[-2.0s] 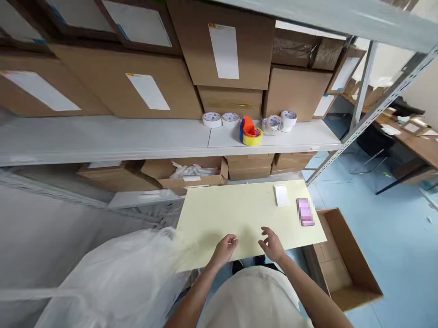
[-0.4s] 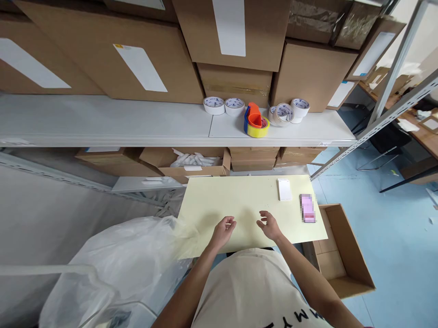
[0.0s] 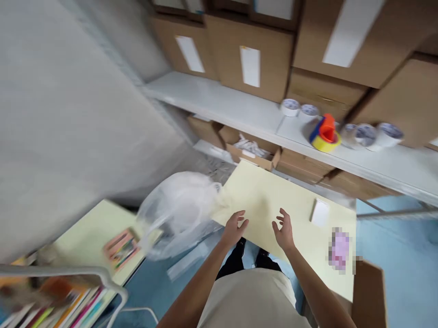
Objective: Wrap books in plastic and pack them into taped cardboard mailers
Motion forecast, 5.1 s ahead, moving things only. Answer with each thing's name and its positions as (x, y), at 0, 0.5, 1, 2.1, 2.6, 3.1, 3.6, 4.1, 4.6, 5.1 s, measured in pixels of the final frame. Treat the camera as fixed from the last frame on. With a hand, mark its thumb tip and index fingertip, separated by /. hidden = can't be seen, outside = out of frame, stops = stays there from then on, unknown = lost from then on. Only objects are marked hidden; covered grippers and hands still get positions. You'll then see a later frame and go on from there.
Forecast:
small peach illustrated book: (121, 249) (121, 249) (121, 249) (114, 257) (105, 259) (113, 269) (217, 253) (279, 244) (280, 226) (283, 230)
left hand: (247, 219)/(246, 212) (170, 282)/(173, 270) outside (109, 265)/(113, 264) (84, 277)/(97, 272) (77, 304)/(105, 288) (197, 268)/(204, 261) (265, 249)/(266, 242) (264, 227)/(263, 224) (268, 230)/(268, 228)
right hand: (275, 221)/(279, 209) (203, 250)/(204, 243) (133, 300)/(131, 294) unknown

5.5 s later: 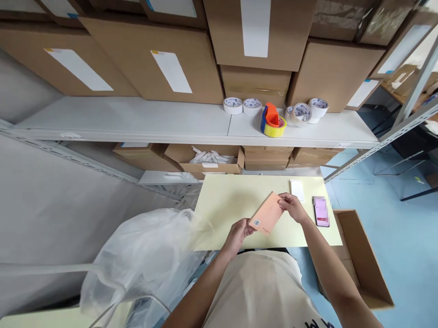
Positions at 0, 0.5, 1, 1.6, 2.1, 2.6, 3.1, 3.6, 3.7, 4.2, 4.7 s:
small peach illustrated book: (267, 213) (277, 211) (279, 213) (282, 214) (279, 219) (273, 223) (272, 214) (264, 207) (254, 205) (222, 201) (219, 196)
left hand: (250, 220)/(254, 224) (265, 218)/(266, 220) (268, 223)/(268, 223) (270, 223)/(272, 224) (263, 221)/(264, 220) (258, 229)/(259, 229) (260, 223)/(259, 216) (258, 221)/(253, 211) (248, 220)/(242, 210) (218, 210)/(217, 206) (214, 208)/(211, 203)
right hand: (278, 202)/(277, 202) (290, 197)/(287, 196) (292, 197)/(289, 197) (292, 201)/(288, 195) (285, 204)/(283, 204) (290, 211)/(288, 204) (280, 228)/(282, 210) (272, 217)/(273, 208) (261, 214)/(262, 206) (226, 207)/(229, 203) (223, 207)/(227, 199)

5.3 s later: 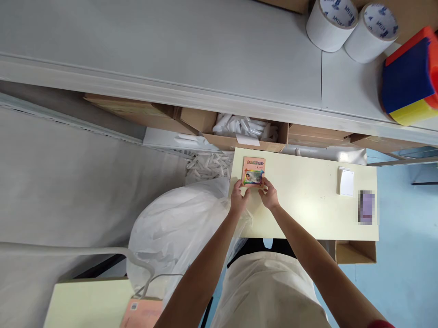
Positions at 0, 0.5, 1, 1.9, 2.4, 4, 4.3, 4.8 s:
orange and blue tape dispenser: (411, 78) (411, 78) (406, 86) (341, 206) (334, 201) stops
translucent plastic wrapping sheet: hidden hidden hidden hidden hidden (206, 263) (202, 268) (181, 320)
left hand: (248, 188)/(242, 180) (279, 191)/(279, 185) (433, 85)/(409, 83) (342, 214)/(333, 206) (338, 211)/(330, 203) (196, 255)/(200, 247) (190, 268)/(194, 261) (182, 317)/(175, 296)
right hand: (259, 190)/(260, 177) (321, 188)/(324, 178) outside/(420, 83) (351, 218)/(347, 207) (339, 211)/(338, 201) (217, 258)/(210, 258) (216, 256)/(204, 251) (203, 280)/(207, 274)

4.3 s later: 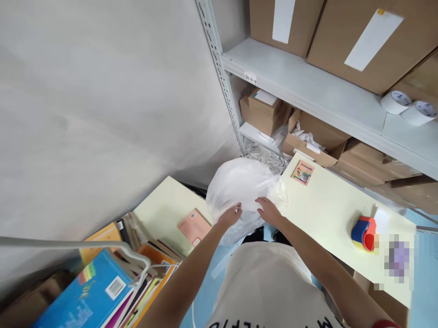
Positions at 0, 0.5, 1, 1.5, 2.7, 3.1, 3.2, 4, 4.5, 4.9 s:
small peach illustrated book: (302, 172) (302, 172) (302, 172) (302, 172) (302, 172) (301, 171) (301, 171) (327, 214) (329, 222) (328, 222)
translucent plastic wrapping sheet: (248, 211) (252, 207) (293, 209) (305, 214) (298, 209) stops
left hand: (239, 208)/(242, 207) (252, 210)/(251, 199) (280, 197)/(275, 181) (308, 219)/(315, 209) (302, 212)/(304, 197) (295, 179)/(293, 172) (293, 176)/(293, 173) (315, 218)/(318, 210) (320, 228)/(322, 217) (321, 231)/(324, 220)
right hand: (259, 209)/(253, 201) (267, 200)/(270, 198) (322, 205)/(321, 198) (347, 217)/(343, 214) (319, 223)/(329, 212) (306, 184)/(309, 181) (306, 177)/(305, 177) (336, 223)/(335, 225) (339, 231)/(336, 232) (335, 236)/(340, 232)

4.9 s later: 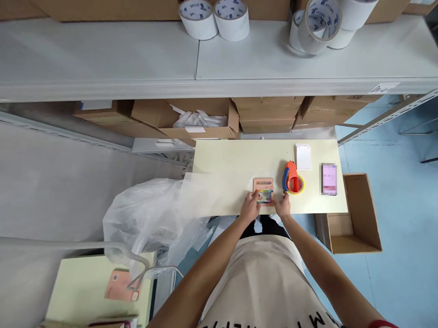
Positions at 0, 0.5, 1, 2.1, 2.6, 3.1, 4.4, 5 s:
small peach illustrated book: (263, 191) (264, 190) (254, 191) (248, 190) (258, 194) (243, 190) (237, 191) (237, 190)
translucent plastic wrapping sheet: (231, 194) (229, 197) (221, 197) (225, 196) (234, 192) (232, 189) (237, 193) (238, 192)
left hand: (258, 205)/(259, 192) (264, 204)/(264, 193) (249, 195)/(258, 197) (245, 192)/(245, 193) (254, 195)/(256, 200) (235, 190)/(238, 194) (232, 195)/(233, 194) (232, 200)/(233, 202)
right hand: (272, 200)/(279, 192) (272, 197)/(275, 195) (252, 201)/(256, 195) (255, 198)/(260, 189) (258, 201)/(260, 193) (244, 201)/(251, 193) (243, 206)/(247, 196) (243, 204)/(247, 194)

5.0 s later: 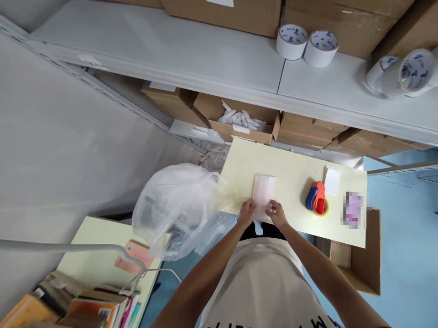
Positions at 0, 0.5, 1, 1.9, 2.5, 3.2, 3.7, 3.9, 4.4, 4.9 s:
small peach illustrated book: (263, 194) (242, 163) (239, 154) (241, 159) stops
translucent plastic wrapping sheet: (263, 197) (242, 165) (239, 156) (241, 159) stops
left hand: (256, 203)/(255, 205) (238, 177)/(236, 173) (234, 172)/(231, 166) (237, 216)/(236, 211) (195, 291)/(196, 279) outside outside outside outside unknown
right hand: (265, 209)/(268, 201) (245, 181)/(249, 173) (240, 175)/(245, 166) (257, 212)/(258, 207) (204, 270)/(209, 256) outside outside outside outside outside

